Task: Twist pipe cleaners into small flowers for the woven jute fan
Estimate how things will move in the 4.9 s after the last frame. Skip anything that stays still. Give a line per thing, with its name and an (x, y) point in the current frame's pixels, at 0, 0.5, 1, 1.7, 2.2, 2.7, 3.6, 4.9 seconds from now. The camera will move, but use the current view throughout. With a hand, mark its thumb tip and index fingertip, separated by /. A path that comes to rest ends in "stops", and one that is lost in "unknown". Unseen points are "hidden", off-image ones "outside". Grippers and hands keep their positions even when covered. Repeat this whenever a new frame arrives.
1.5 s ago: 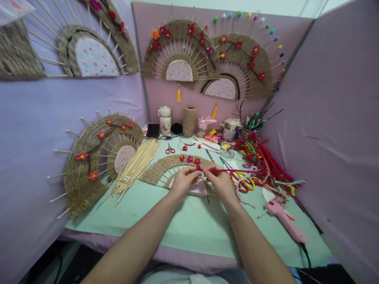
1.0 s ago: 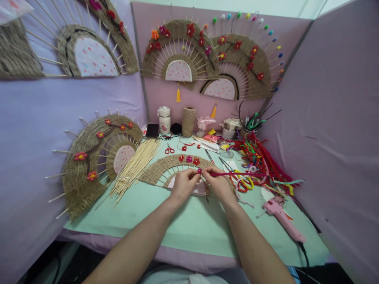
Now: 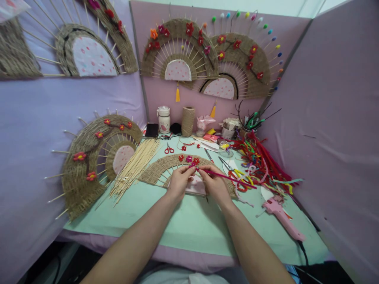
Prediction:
magenta pipe cleaner: (220, 175) (221, 171) (221, 172) (222, 170) (222, 168) (222, 167) (220, 165) (218, 166)
left hand: (197, 166)/(197, 168) (198, 167)/(198, 167) (200, 169)/(198, 170) (199, 168)/(199, 172) (201, 170)/(201, 173) (200, 174)/(199, 177) (200, 171)/(199, 172) (201, 173)/(201, 174)
right hand: (201, 169)/(200, 169) (203, 168)/(202, 170) (204, 168)/(203, 171) (205, 168)/(204, 170) (203, 168)/(201, 170) (202, 169)/(201, 171) (201, 169)/(201, 174) (201, 172)/(201, 177)

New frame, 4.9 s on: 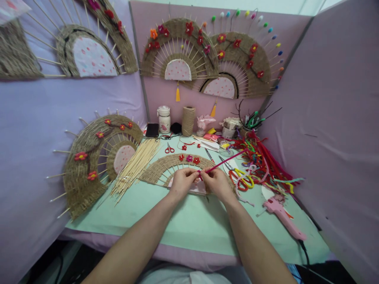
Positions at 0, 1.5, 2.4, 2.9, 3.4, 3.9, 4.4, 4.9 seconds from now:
magenta pipe cleaner: (219, 165) (214, 157) (189, 163) (185, 163) (190, 167) (188, 166) (185, 162) (195, 166)

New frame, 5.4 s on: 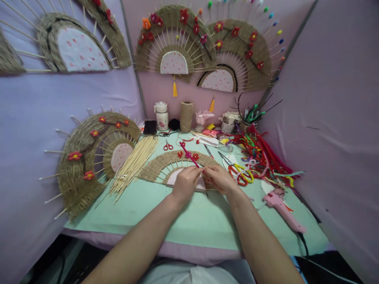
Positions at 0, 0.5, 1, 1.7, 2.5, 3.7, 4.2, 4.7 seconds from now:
magenta pipe cleaner: (191, 157) (190, 164) (187, 160) (186, 160) (192, 166) (186, 155) (187, 159) (186, 162)
left hand: (199, 173)/(204, 170) (198, 170)/(199, 168) (199, 169)/(200, 168) (196, 170)/(199, 167) (200, 171)/(199, 170) (196, 168)/(201, 164) (196, 168)/(199, 164) (195, 167)/(197, 163)
right hand: (201, 169)/(206, 175) (202, 169)/(197, 167) (201, 169)/(197, 169) (200, 169)/(199, 172) (201, 169)/(200, 171) (200, 167)/(200, 169) (200, 167)/(201, 171) (202, 164)/(200, 168)

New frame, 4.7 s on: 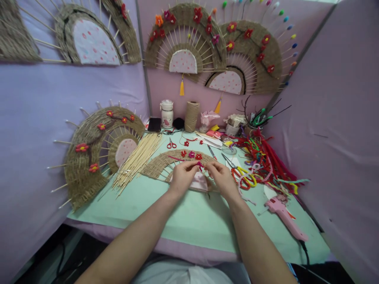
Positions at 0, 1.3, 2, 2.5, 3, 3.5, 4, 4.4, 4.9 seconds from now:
magenta pipe cleaner: (189, 162) (202, 167) (197, 164) stops

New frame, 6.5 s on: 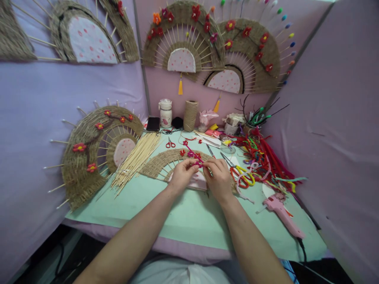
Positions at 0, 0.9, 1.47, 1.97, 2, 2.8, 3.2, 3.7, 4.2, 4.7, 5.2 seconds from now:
magenta pipe cleaner: (196, 158) (198, 160) (192, 157) (198, 161) (199, 161) (200, 162) (203, 164) (197, 158) (200, 161) (193, 158) (190, 158)
left hand: (201, 166)/(199, 164) (194, 161)/(193, 161) (195, 159)/(194, 158) (197, 160)/(195, 160) (197, 160)/(196, 161) (198, 161)/(197, 161) (203, 166)/(203, 165) (198, 161)/(198, 159) (202, 168)/(203, 167) (201, 165)/(200, 163) (200, 164)/(199, 162)
right hand: (205, 167)/(201, 166) (204, 169)/(199, 164) (196, 172)/(194, 155) (208, 165)/(206, 160) (208, 165)/(205, 161) (206, 164)/(205, 164) (204, 165)/(203, 167) (209, 164)/(208, 162) (210, 171)/(205, 167) (208, 170)/(203, 167) (205, 167)/(201, 166)

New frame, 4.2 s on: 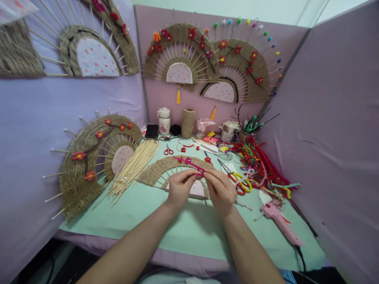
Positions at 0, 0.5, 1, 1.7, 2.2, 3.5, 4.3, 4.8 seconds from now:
magenta pipe cleaner: (197, 168) (190, 165) (188, 165) (187, 166) (188, 166) (186, 166) (186, 168) (188, 169)
right hand: (208, 179)/(202, 174) (205, 177)/(200, 174) (203, 174)/(199, 173) (201, 172)/(200, 173) (202, 175)/(202, 179) (199, 175)/(196, 172) (198, 176)/(195, 176) (200, 174)/(197, 176)

